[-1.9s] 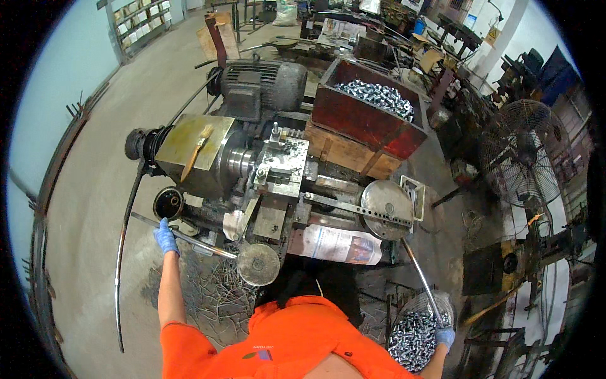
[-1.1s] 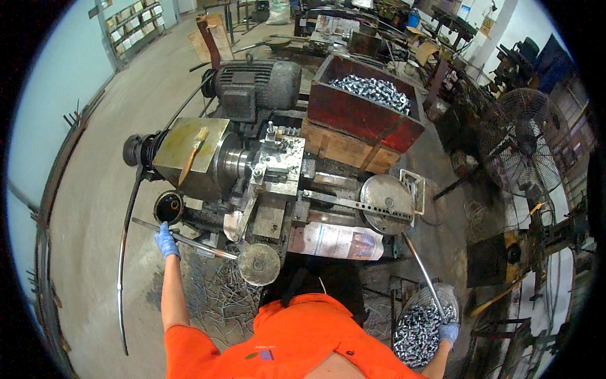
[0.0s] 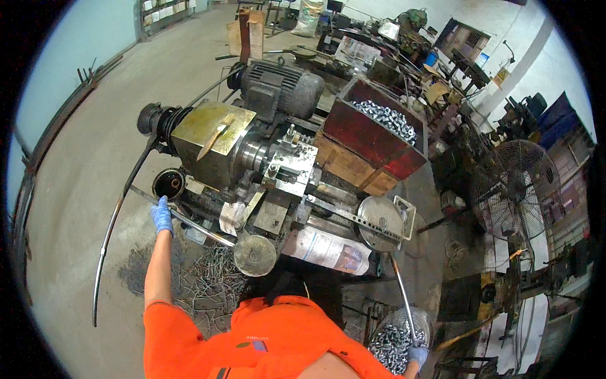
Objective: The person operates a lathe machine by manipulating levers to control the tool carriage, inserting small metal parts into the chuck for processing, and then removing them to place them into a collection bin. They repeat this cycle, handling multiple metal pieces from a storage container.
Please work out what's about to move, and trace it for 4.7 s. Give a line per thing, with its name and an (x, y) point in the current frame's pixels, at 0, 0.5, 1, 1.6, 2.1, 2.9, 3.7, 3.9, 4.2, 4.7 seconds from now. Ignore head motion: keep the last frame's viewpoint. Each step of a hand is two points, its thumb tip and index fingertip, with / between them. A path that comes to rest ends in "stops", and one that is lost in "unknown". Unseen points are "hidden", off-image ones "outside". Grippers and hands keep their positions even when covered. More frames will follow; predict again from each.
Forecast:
long curved chuck lever: (110, 226) (110, 226) (110, 226) (110, 226) (110, 226) (110, 226) (110, 226) (110, 226) (110, 226) (136, 207)
straight steel carriage feed lever: (403, 294) (402, 295) (402, 297) (402, 300) (401, 299) (429, 243) stops
left hand: (164, 195)/(164, 200) (164, 194)/(165, 200) (163, 194)/(164, 200) (163, 196)/(164, 199) (160, 195)/(161, 200) (158, 210)/(163, 215) (191, 234)/(188, 233) (181, 230)/(176, 227) (103, 202)/(102, 203) (135, 238)/(128, 243)
right hand: (413, 345)/(419, 349) (413, 346)/(417, 352) (409, 349)/(415, 355) (409, 350)/(413, 356) (399, 323)/(408, 323) (412, 252)/(428, 248) (399, 265)/(405, 267) (371, 218)/(377, 216) (253, 170)/(267, 162) (246, 172)/(260, 166)

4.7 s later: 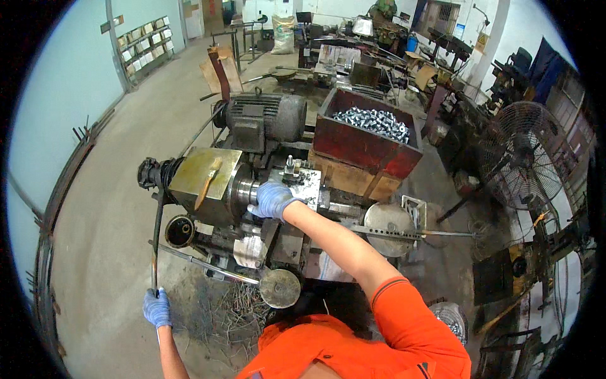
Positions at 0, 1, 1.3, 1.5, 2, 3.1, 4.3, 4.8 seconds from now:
long curved chuck lever: (155, 261) (152, 285) stops
wooden-handled brush: (208, 181) (208, 184) (235, 193) (263, 207) (217, 195) hidden (212, 185) (212, 185)
small shiny metal part: (261, 193) hidden hidden hidden hidden (417, 328) hidden hidden
left hand: (161, 289)/(155, 294) (210, 198)/(198, 183) (231, 210)/(228, 199) (260, 220)/(257, 210) (218, 206)/(214, 197) (175, 213)/(176, 215) (336, 267)/(337, 268) (314, 257)/(327, 264)
right hand: (252, 210)/(264, 201) (372, 223)/(378, 213) (396, 258)/(401, 254) (393, 261)/(399, 257) (404, 267)/(408, 265) (412, 333)/(420, 335) (334, 293)/(335, 276) (321, 285)/(321, 275)

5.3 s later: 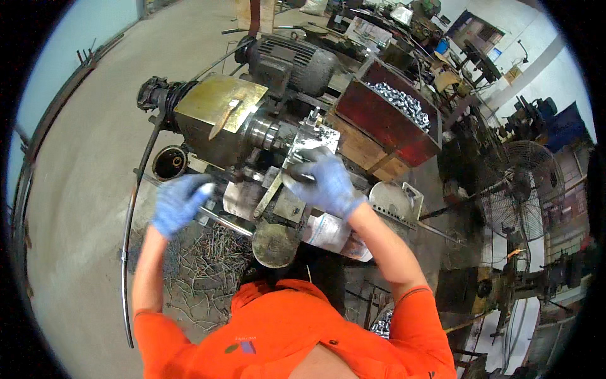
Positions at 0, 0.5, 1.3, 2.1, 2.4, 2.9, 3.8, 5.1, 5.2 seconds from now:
long curved chuck lever: (128, 227) (133, 211) (133, 211) (111, 190) (110, 208) stops
cross-slide lever with round hub: (214, 217) (214, 217) (214, 217) (214, 217) (214, 217) (214, 217) (196, 207) stops
straight steel carriage feed lever: (439, 233) (439, 233) (439, 233) hidden hidden (426, 230) (422, 266) (409, 282) (409, 282)
small shiny metal part: (303, 178) (285, 142) (289, 139) hidden hidden (270, 143) (270, 143) hidden hidden
left hand: (210, 189)/(207, 182) (136, 228)/(127, 227) (130, 246)/(124, 247) (104, 210)/(102, 211) (150, 204)/(148, 203) (189, 208)/(184, 206) (159, 176)/(161, 187) (167, 177)/(170, 180) (167, 177)/(170, 181)
right hand: (290, 183)/(299, 175) (270, 153)/(287, 145) (267, 154)/(287, 150) (317, 133)/(322, 132) (367, 160)/(370, 158) (420, 225)/(425, 225) (424, 270)/(433, 271) (416, 330)/(423, 335) (416, 330)/(423, 334)

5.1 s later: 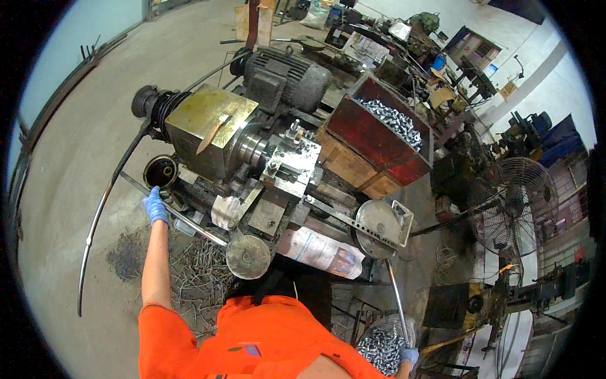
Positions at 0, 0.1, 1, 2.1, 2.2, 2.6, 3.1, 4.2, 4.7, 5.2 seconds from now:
straight steel carriage feed lever: (398, 298) (398, 299) (396, 299) (391, 305) (390, 305) (389, 307) (389, 308) (386, 306) (403, 294) (425, 259)
left hand: (156, 185)/(159, 189) (156, 185)/(159, 189) (157, 184)/(160, 190) (153, 184)/(158, 185) (152, 185)/(156, 186) (153, 184)/(157, 185) (153, 184)/(156, 186) (153, 184)/(157, 186) (149, 188)/(155, 189) (142, 197)/(150, 199)
right hand: (403, 347)/(411, 351) (403, 347)/(410, 351) (401, 348)/(407, 352) (399, 352)/(402, 356) (397, 352)/(402, 356) (395, 353)/(399, 358) (394, 355)/(397, 360) (390, 355)/(395, 360) (408, 308)/(414, 307) (409, 264)/(428, 259)

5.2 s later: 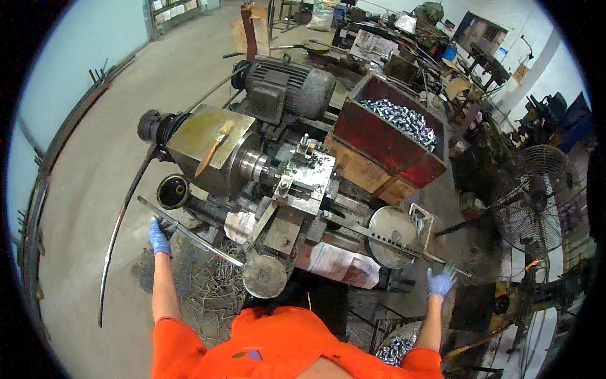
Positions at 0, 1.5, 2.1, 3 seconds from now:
long curved chuck lever: (116, 232) (118, 224) (134, 230) (133, 233)
straight steel carriage feed lever: (447, 264) (452, 286) stops
small shiny metal part: (269, 171) (286, 165) hidden hidden
left hand: (158, 216)/(167, 218) (109, 227)/(108, 222) (134, 239)/(132, 250) (210, 227)/(207, 219)
right hand: (431, 269)/(450, 263) (286, 159)/(296, 162) (257, 180)/(277, 173) (356, 124)/(367, 109)

